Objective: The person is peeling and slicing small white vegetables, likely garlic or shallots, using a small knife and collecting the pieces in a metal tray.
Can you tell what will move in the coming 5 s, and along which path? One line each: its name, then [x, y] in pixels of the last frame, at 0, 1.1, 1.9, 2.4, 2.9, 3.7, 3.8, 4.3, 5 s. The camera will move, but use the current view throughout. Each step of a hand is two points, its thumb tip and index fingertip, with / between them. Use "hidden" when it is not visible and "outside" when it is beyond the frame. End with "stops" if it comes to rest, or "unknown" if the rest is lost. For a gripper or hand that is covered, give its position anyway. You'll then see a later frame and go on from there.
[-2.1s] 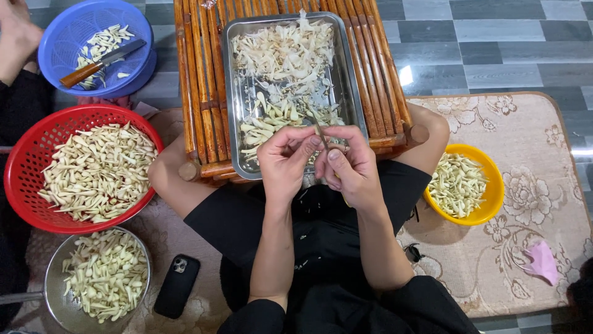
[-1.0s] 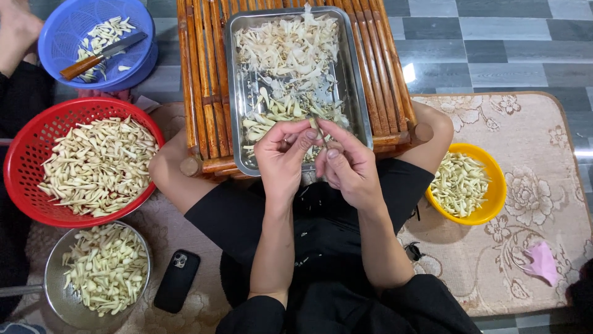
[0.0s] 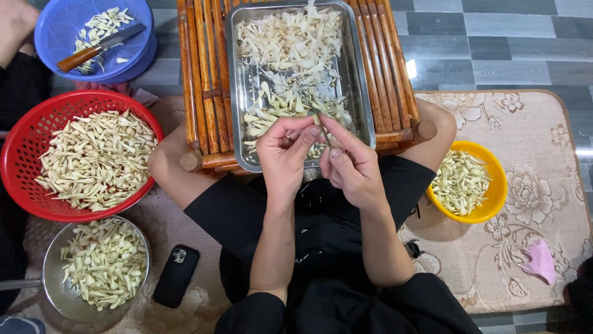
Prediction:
small white shallot bulb: [316, 121] [314, 125] [314, 125] [312, 127] [313, 122] [315, 122] [314, 122] [305, 122] [296, 124]
left hand: [317, 130]/[312, 119] [316, 130]/[312, 121] [313, 128]/[313, 122] [308, 124]/[313, 125] [309, 124]/[309, 120] [316, 127]/[313, 118] [310, 123]/[315, 118] [314, 128]/[309, 114] [294, 121]/[299, 117]
right hand: [332, 148]/[323, 118] [332, 152]/[323, 118] [334, 146]/[323, 119] [335, 147]/[326, 116] [331, 148]/[323, 114] [335, 147]/[327, 114] [337, 145]/[329, 111] [330, 149]/[321, 117] [337, 146]/[333, 110]

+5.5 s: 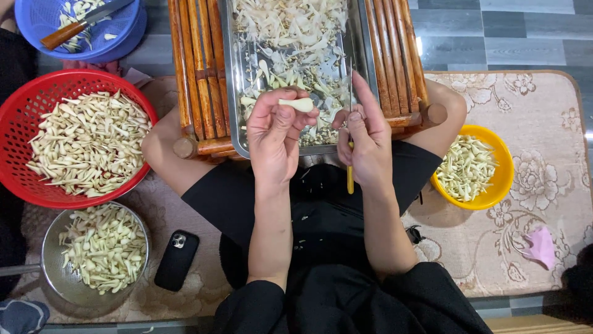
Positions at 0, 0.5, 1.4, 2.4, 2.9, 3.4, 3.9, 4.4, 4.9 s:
yellow-handled paring knife: [351, 137] [335, 132] [335, 135] [341, 140] [348, 143] [332, 143] [349, 143] [333, 140] [337, 138]
small white shallot bulb: [298, 104] [298, 100] [309, 101] [311, 98] [302, 99] [304, 97] [304, 103] stops
left hand: [285, 105]/[294, 94] [288, 105]/[292, 92] [304, 109]/[306, 99] [302, 102]/[314, 90] [294, 101]/[302, 86] [294, 100]/[296, 92] [295, 103]/[298, 94] [310, 113]/[301, 101] [298, 106]/[302, 95]
right hand: [354, 112]/[358, 75] [338, 133]/[338, 91] [332, 133]/[331, 94] [342, 132]/[330, 99] [349, 127]/[344, 89] [323, 144]/[332, 92] [348, 126]/[343, 84] [330, 143]/[323, 108] [334, 139]/[335, 92]

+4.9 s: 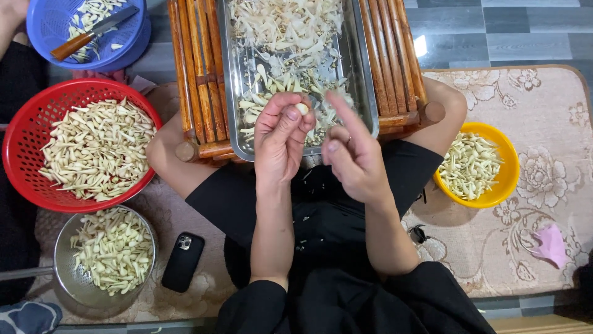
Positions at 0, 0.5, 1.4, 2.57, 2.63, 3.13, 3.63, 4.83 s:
yellow-handled paring knife: [334, 139] [325, 142] [353, 133] [355, 148] [360, 151] [436, 194] [475, 181] [366, 215]
small white shallot bulb: [300, 109] [303, 114] [320, 113] [332, 116] [330, 122] [413, 158] hidden hidden
left hand: [295, 109]/[298, 99] [296, 113]/[300, 104] [331, 118]/[325, 103] [339, 122]/[332, 105] [334, 125]/[323, 102] unknown
right hand: [330, 140]/[329, 95] [320, 145]/[312, 115] [346, 133]/[349, 98] [332, 130]/[336, 115] [332, 132]/[336, 115] [416, 169]/[420, 148] [485, 155]/[475, 150] [376, 208]/[342, 216]

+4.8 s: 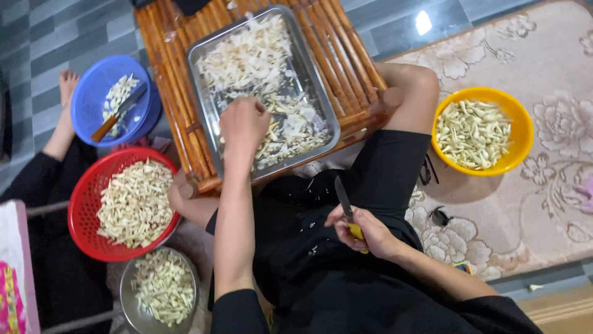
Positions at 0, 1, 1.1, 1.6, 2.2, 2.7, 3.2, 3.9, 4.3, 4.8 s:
yellow-handled paring knife: [350, 215] [319, 181] [309, 181] [297, 192] [297, 189] [293, 185] [283, 161] [287, 192] [286, 183] [287, 186]
small white shallot bulb: hidden [274, 175] [276, 176] [285, 179] [282, 179] [286, 176] [284, 178] stops
left hand: [267, 115]/[262, 115] [280, 178]/[275, 167] [281, 180]/[280, 166] [282, 179]/[290, 172] [285, 182]/[289, 176] [287, 180]/[287, 175] [288, 181]/[290, 173] [269, 178]/[279, 176] [277, 181]/[282, 171] [278, 180]/[280, 172]
right hand: [357, 207]/[330, 220] [301, 195]/[299, 175] [319, 188]/[299, 173] [304, 199]/[292, 178] [303, 195]/[292, 179] [301, 190]/[292, 175] [291, 170]/[286, 160] [296, 197]/[283, 179] [298, 188]/[281, 173] [303, 188]/[288, 172]

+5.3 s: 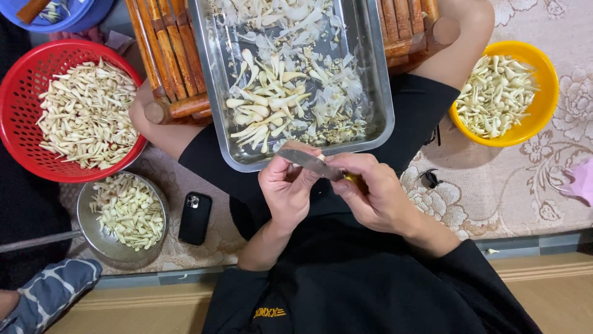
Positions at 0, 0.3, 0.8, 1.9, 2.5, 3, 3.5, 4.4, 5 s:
yellow-handled paring knife: [328, 171] [323, 164] [346, 131] [341, 170] [363, 174] [376, 157] [357, 179] [352, 184] [338, 182]
right hand: [341, 179]/[328, 156] [333, 174]/[327, 153] [359, 144]/[344, 122] [358, 181]/[344, 155] [378, 186]/[360, 160] [389, 178]/[380, 147] [371, 191]/[355, 153] [360, 196]/[345, 171] [347, 190]/[339, 174]

